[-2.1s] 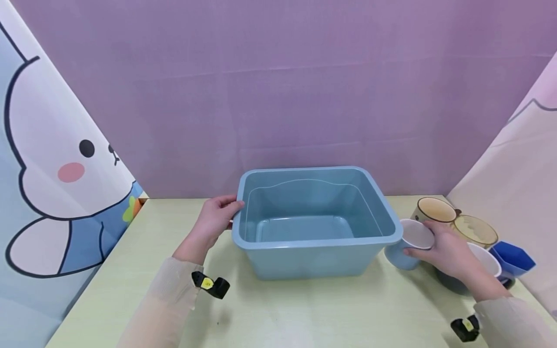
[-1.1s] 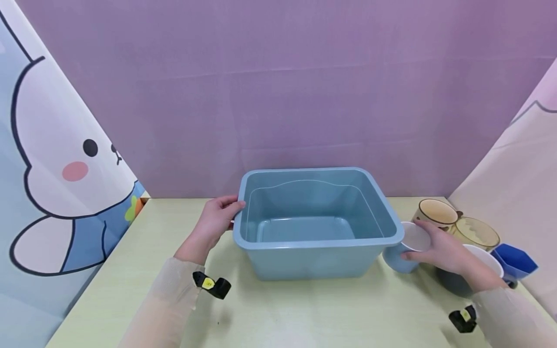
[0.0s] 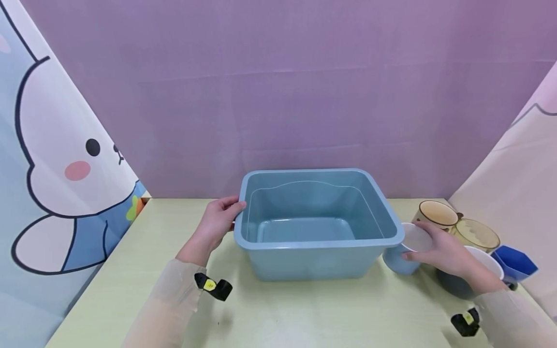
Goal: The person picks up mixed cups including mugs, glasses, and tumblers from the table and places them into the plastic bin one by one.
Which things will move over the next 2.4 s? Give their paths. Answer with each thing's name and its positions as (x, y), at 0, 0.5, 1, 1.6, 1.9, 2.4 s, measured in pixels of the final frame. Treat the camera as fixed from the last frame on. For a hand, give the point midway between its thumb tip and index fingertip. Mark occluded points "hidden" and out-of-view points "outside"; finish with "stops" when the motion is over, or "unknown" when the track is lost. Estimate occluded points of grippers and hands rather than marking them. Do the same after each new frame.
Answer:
light blue mug with white interior: (408, 248) (407, 245) (406, 242) (408, 235) (410, 232) (411, 228)
right hand: (407, 238) (405, 235) (404, 232) (404, 225) (406, 222) (408, 216)

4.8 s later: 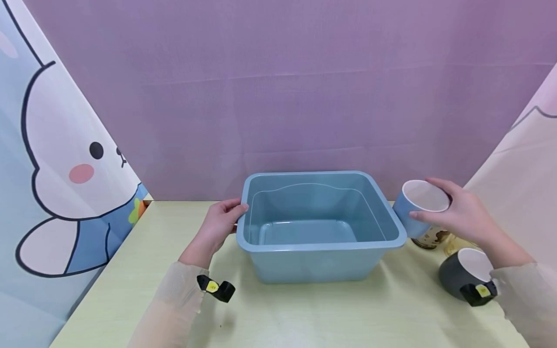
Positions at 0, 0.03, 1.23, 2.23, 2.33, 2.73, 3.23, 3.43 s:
light blue mug with white interior: (419, 209) (419, 209) (424, 195) (415, 190) (413, 189) (405, 187) (398, 185) (395, 183)
right hand: (420, 196) (420, 196) (426, 180) (417, 174) (415, 174) (406, 173) (397, 169) (394, 169)

